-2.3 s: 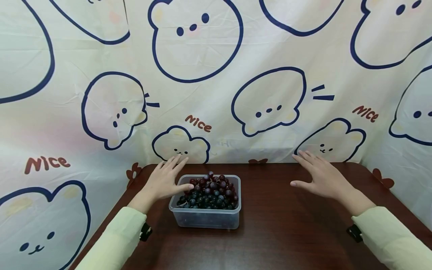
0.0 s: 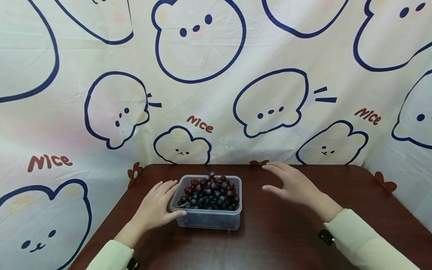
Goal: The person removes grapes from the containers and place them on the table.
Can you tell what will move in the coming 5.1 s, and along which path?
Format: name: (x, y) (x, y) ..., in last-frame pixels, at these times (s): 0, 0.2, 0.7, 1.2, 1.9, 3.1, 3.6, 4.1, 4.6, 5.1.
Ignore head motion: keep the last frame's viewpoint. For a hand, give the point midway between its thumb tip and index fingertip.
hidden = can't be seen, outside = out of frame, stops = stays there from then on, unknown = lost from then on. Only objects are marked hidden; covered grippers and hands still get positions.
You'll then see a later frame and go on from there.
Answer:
purple grape bunch: (221, 186) (221, 186) (221, 186) (221, 186) (221, 186) (214, 183) (214, 183) (214, 183) (211, 183) (209, 183)
right hand: (259, 177) (253, 178) (238, 180) (224, 181) (211, 182) (206, 182) (207, 183) (206, 185) (204, 188) (204, 190)

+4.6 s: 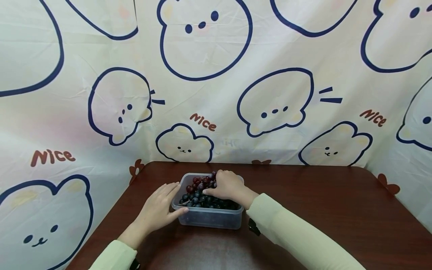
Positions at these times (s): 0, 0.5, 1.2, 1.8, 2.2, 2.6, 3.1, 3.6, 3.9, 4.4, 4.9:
right hand: (207, 187) (206, 189) (207, 185) (209, 181) (208, 181) (209, 180) (208, 177) (206, 183) (207, 183) (206, 180) (205, 180)

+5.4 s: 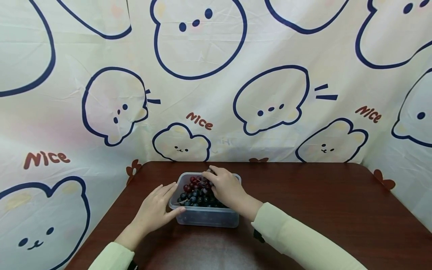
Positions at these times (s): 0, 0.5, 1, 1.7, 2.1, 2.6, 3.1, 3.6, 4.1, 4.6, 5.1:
purple grape bunch: (211, 181) (212, 179) (214, 175) (215, 173) (216, 172) (218, 169) (222, 164) (231, 157) (248, 150) (266, 150) (278, 154)
right hand: (202, 179) (201, 178) (202, 174) (204, 173) (204, 173) (207, 166) (211, 162) (220, 153) (239, 146) (255, 147) (269, 151)

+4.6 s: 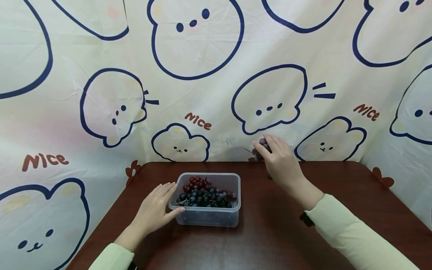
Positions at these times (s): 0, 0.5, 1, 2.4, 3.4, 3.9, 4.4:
purple grape bunch: (265, 149) (273, 151) (280, 156) (276, 165) (266, 171) (270, 174) (273, 176)
right hand: (254, 146) (267, 150) (277, 153) (272, 162) (259, 166) (255, 170) (254, 174)

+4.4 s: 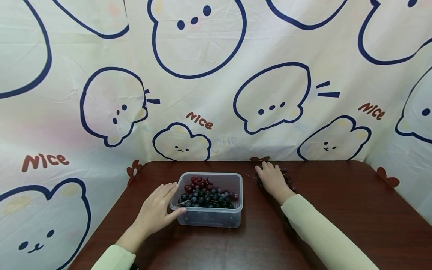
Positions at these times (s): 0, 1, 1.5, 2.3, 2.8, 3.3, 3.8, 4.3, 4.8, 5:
right hand: (256, 173) (254, 175) (253, 175) (257, 173) (254, 171) (248, 170) (236, 171) (216, 178) (197, 190) (196, 194)

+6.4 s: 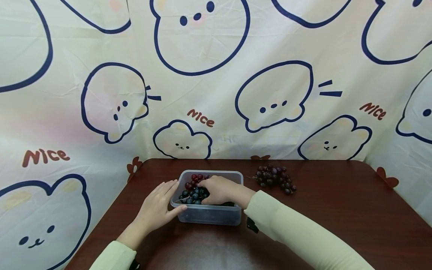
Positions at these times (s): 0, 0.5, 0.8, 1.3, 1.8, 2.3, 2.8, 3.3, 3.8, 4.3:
blue-black grape bunch: (199, 196) (198, 196) (197, 196) (197, 196) (197, 196) (199, 195) (201, 189) (203, 187) (206, 185) (208, 184)
right hand: (194, 195) (195, 195) (195, 195) (196, 195) (195, 195) (195, 193) (198, 184) (201, 180) (202, 178) (201, 176)

